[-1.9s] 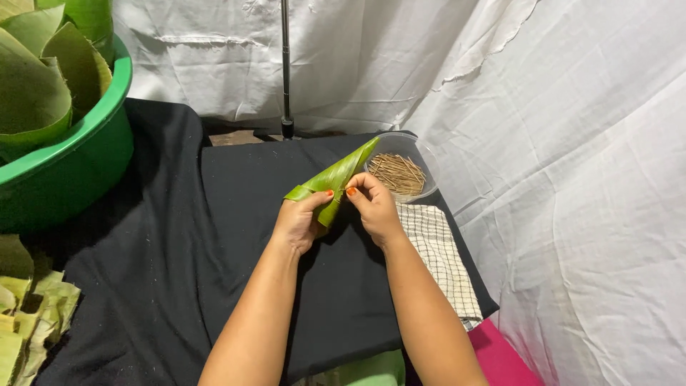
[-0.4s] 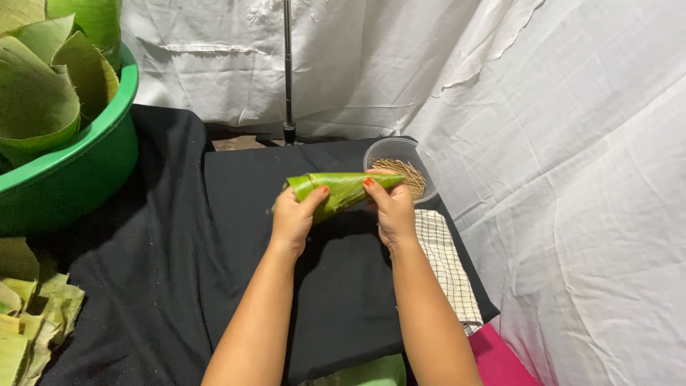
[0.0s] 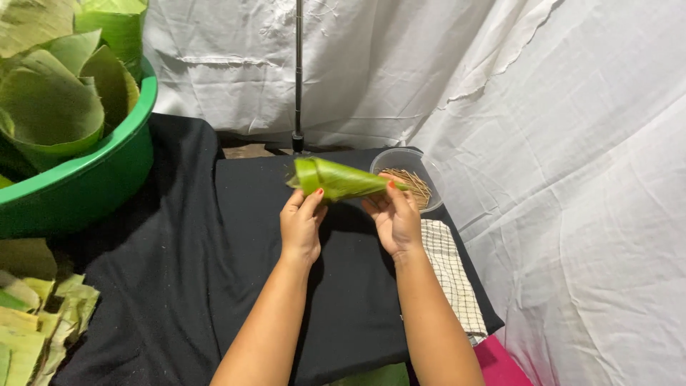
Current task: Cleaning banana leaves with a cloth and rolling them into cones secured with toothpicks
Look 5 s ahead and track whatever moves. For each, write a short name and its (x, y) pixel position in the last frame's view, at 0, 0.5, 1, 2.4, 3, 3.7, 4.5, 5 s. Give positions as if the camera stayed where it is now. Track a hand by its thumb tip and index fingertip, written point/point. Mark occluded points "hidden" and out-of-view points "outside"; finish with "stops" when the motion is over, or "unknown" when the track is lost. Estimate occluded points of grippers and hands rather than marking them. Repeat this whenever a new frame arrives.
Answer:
rolled banana leaf cone: (334, 180) (296, 181) (154, 138) outside outside outside outside outside
left hand: (323, 188)/(321, 185) (273, 183)/(270, 190) (112, 144)/(104, 137) outside outside outside outside outside
right hand: (390, 182)/(382, 176) (373, 179)/(349, 179) (263, 155)/(239, 151) (3, 131)/outside (13, 153)/(37, 156) (8, 154)/(2, 133) outside/(6, 136) outside

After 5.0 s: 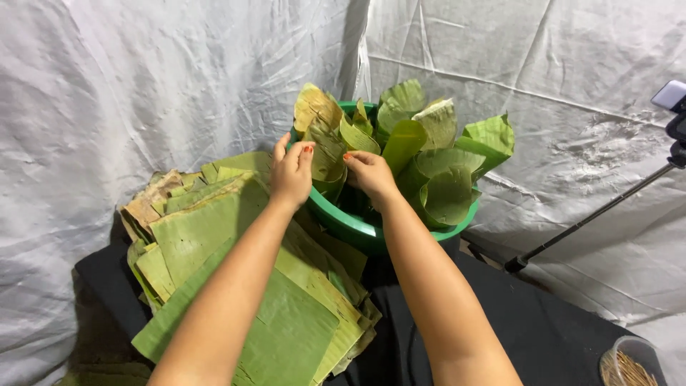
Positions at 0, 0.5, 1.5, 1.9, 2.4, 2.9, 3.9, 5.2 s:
rolled banana leaf cone: (327, 159) (328, 181) stops
square banana leaf sheet: (263, 322) (263, 322) outside outside outside outside outside (510, 380)
left hand: (308, 148)/(314, 143) (242, 209)/(243, 194) outside/(170, 355) outside/(222, 359) outside/(415, 337) (448, 380)/(458, 336) (429, 368)/(439, 364) (426, 372)/(432, 368)
right hand: (343, 158)/(343, 155) (335, 238)/(325, 221) outside outside outside outside outside outside/(532, 375)

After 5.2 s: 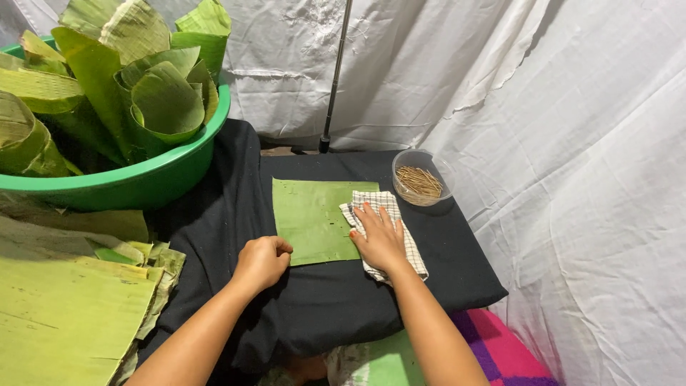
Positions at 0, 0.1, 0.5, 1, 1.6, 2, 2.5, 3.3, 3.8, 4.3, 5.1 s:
square banana leaf sheet: (324, 220) (325, 221) (320, 220) (313, 217) (325, 219) (342, 206) (311, 225) (333, 209) (308, 224) (321, 224) (318, 224)
white checkered cloth: (386, 231) (387, 232) (381, 222) (377, 222) (416, 191) (308, 234) (337, 213) (311, 234) (350, 223) (392, 196) (365, 207)
right hand: (353, 233)/(357, 212) (362, 231)/(359, 213) (364, 215)/(357, 198) (332, 223)/(324, 200) (431, 192)/(428, 166) (304, 223)/(293, 199) (323, 219)/(333, 194) (297, 251)/(292, 225) (330, 231)/(332, 210) (397, 189)/(394, 190) (355, 201)/(353, 190)

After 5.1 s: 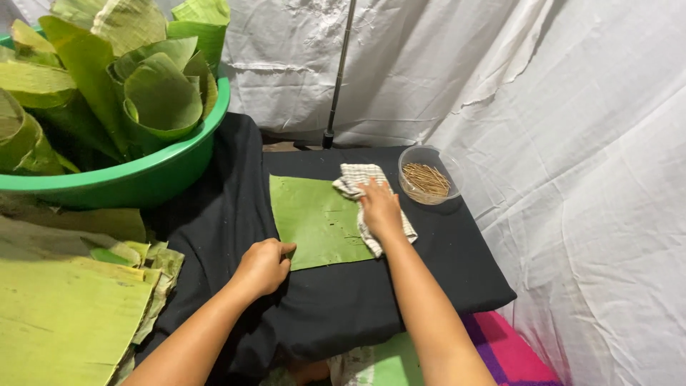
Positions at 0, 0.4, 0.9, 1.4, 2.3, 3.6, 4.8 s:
square banana leaf sheet: (323, 221) (330, 221) (346, 211) (348, 203) (351, 214) (353, 216) (301, 211)
white checkered cloth: (371, 204) (417, 186) (325, 236) (331, 236) (312, 224) (322, 211) (332, 231)
left hand: (284, 262)/(292, 247) (283, 262)/(291, 247) (286, 261)/(293, 247) (313, 229)/(294, 243) (296, 238)/(285, 229) (347, 218)/(338, 197) (344, 218)/(336, 222)
right hand: (361, 197)/(358, 186) (425, 179)/(422, 179) (325, 230)/(318, 212) (370, 236)/(365, 215) (385, 233)/(386, 218) stops

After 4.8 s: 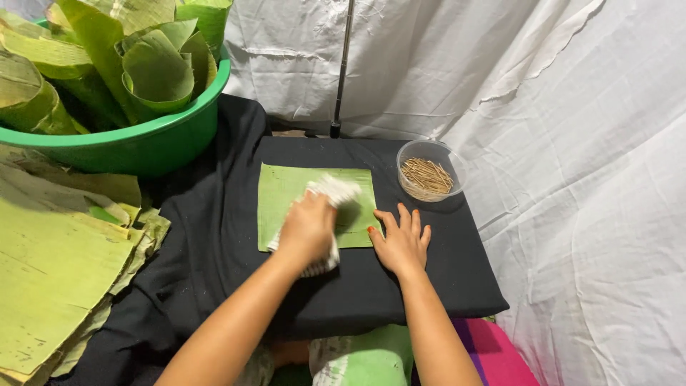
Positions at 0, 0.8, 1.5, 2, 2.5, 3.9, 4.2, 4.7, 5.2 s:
square banana leaf sheet: (295, 198) (320, 210) (344, 208) (316, 208) (299, 199) (318, 206) stops
white checkered cloth: (319, 220) (265, 215) (310, 205) (262, 189) (319, 226) (245, 206) (177, 205) (176, 232) (172, 230)
left hand: (332, 208)/(325, 211) (281, 219)/(270, 203) (340, 212)/(327, 190) (269, 174)/(267, 169) (350, 238)/(337, 210) (242, 187)/(244, 183) (171, 177)/(166, 165) (237, 242)/(239, 210) (262, 241)/(262, 241)

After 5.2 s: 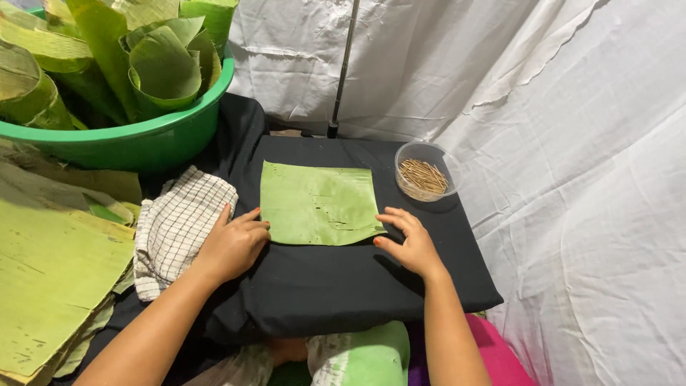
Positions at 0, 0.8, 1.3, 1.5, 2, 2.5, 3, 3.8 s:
square banana leaf sheet: (319, 204) (326, 212) (331, 218) (331, 216) (329, 218) (323, 215) (326, 215) (354, 200)
white checkered cloth: (180, 228) (180, 228) (180, 228) (180, 228) (180, 228) (180, 228) (187, 226) (323, 216)
left hand: (265, 240)/(265, 239) (242, 193)/(249, 193) (272, 175)/(276, 174) (277, 176)/(281, 176) (277, 177)/(279, 177) (228, 216)/(226, 218) (201, 236)/(197, 233) (358, 239)/(352, 213)
right hand: (375, 240)/(377, 217) (407, 208)/(404, 205) (394, 175)/(393, 174) (391, 175)/(389, 173) (384, 182)/(382, 179) (370, 225)/(368, 211) (369, 232)/(365, 222) (369, 231)/(366, 222)

